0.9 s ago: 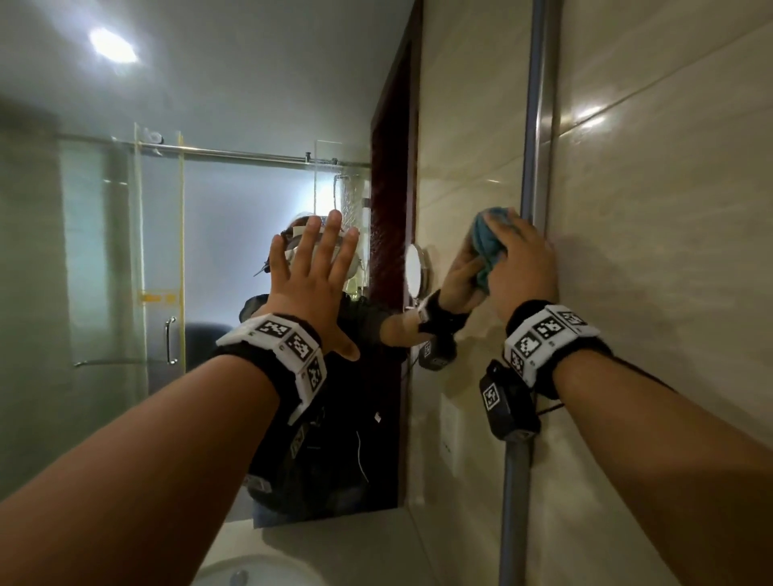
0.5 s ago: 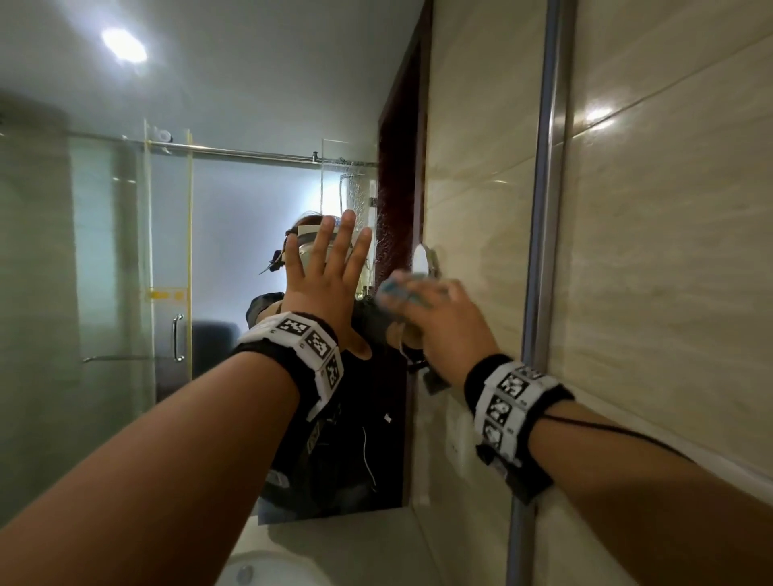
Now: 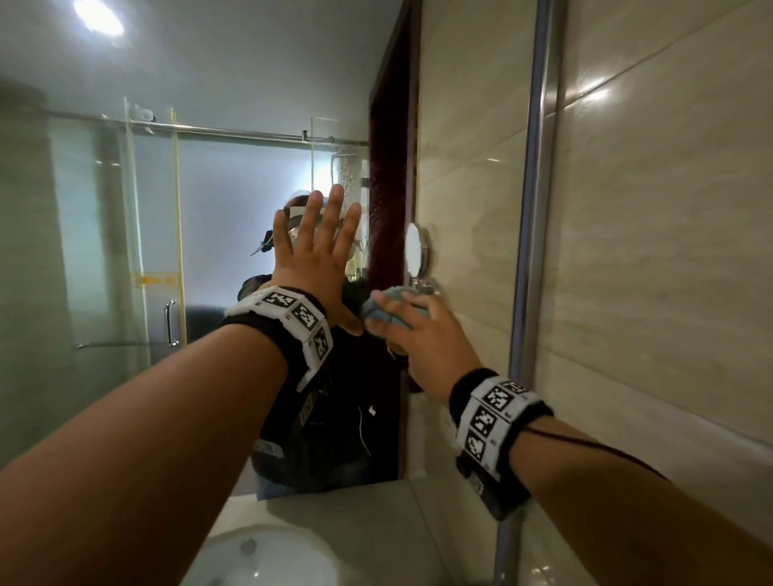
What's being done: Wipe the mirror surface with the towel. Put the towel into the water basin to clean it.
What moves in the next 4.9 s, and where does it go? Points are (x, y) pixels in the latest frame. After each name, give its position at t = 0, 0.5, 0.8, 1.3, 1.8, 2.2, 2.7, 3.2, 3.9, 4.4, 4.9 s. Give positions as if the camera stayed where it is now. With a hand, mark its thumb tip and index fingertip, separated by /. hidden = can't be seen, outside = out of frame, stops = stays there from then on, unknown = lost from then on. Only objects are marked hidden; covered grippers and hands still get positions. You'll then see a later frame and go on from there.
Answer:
blue-green towel: (389, 308) (404, 355) (458, 274) (477, 328) (437, 459) (434, 517) outside outside hidden hidden hidden
left hand: (376, 321)/(344, 196) (362, 398)/(367, 286) (356, 403)/(367, 290) (356, 405)/(368, 289) (359, 405)/(370, 294) (362, 501)/(355, 405) outside outside unknown
right hand: (407, 350)/(369, 323) (431, 398)/(385, 358) (476, 303)/(450, 255) (495, 359)/(468, 308) (454, 499)/(418, 456) (431, 513)/(424, 473) outside outside unknown

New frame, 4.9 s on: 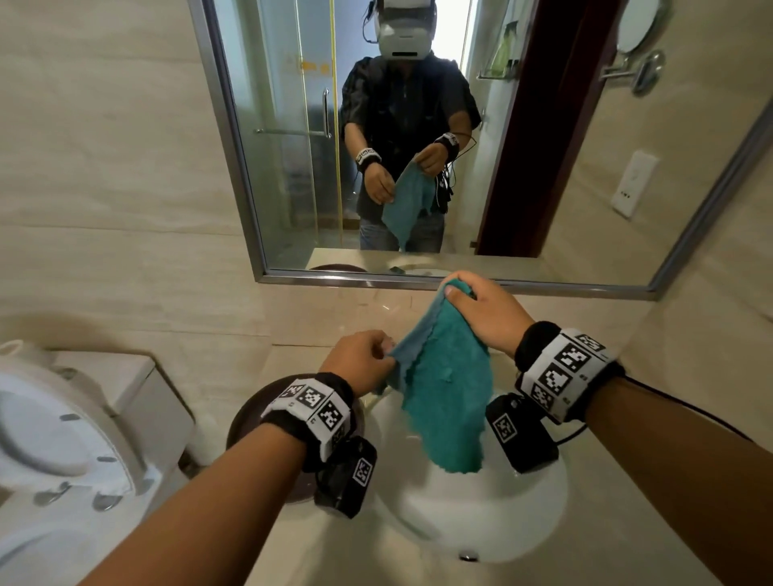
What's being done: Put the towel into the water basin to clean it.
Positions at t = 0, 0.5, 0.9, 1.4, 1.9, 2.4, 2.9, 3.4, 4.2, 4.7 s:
blue-green towel: (444, 377) (407, 362) (412, 372) (398, 387) (383, 386) (386, 381) (401, 353) (382, 356) (323, 395) (290, 405)
left hand: (389, 357)/(391, 358) (381, 355)/(375, 330) (353, 335)/(352, 345) (382, 335)/(383, 345) (376, 335)/(374, 338) (358, 352)/(352, 329) (384, 347)/(390, 350) (362, 353)/(339, 330) (292, 371)/(280, 369) (267, 417)/(276, 388)
right hand: (445, 284)/(436, 292) (449, 288)/(447, 294) (455, 311)/(466, 324) (407, 334)/(400, 335) (389, 338)/(378, 337) (397, 323)/(387, 321) (424, 290)/(424, 290) (400, 341)/(397, 320) (338, 360)/(341, 366) (310, 398)/(302, 376)

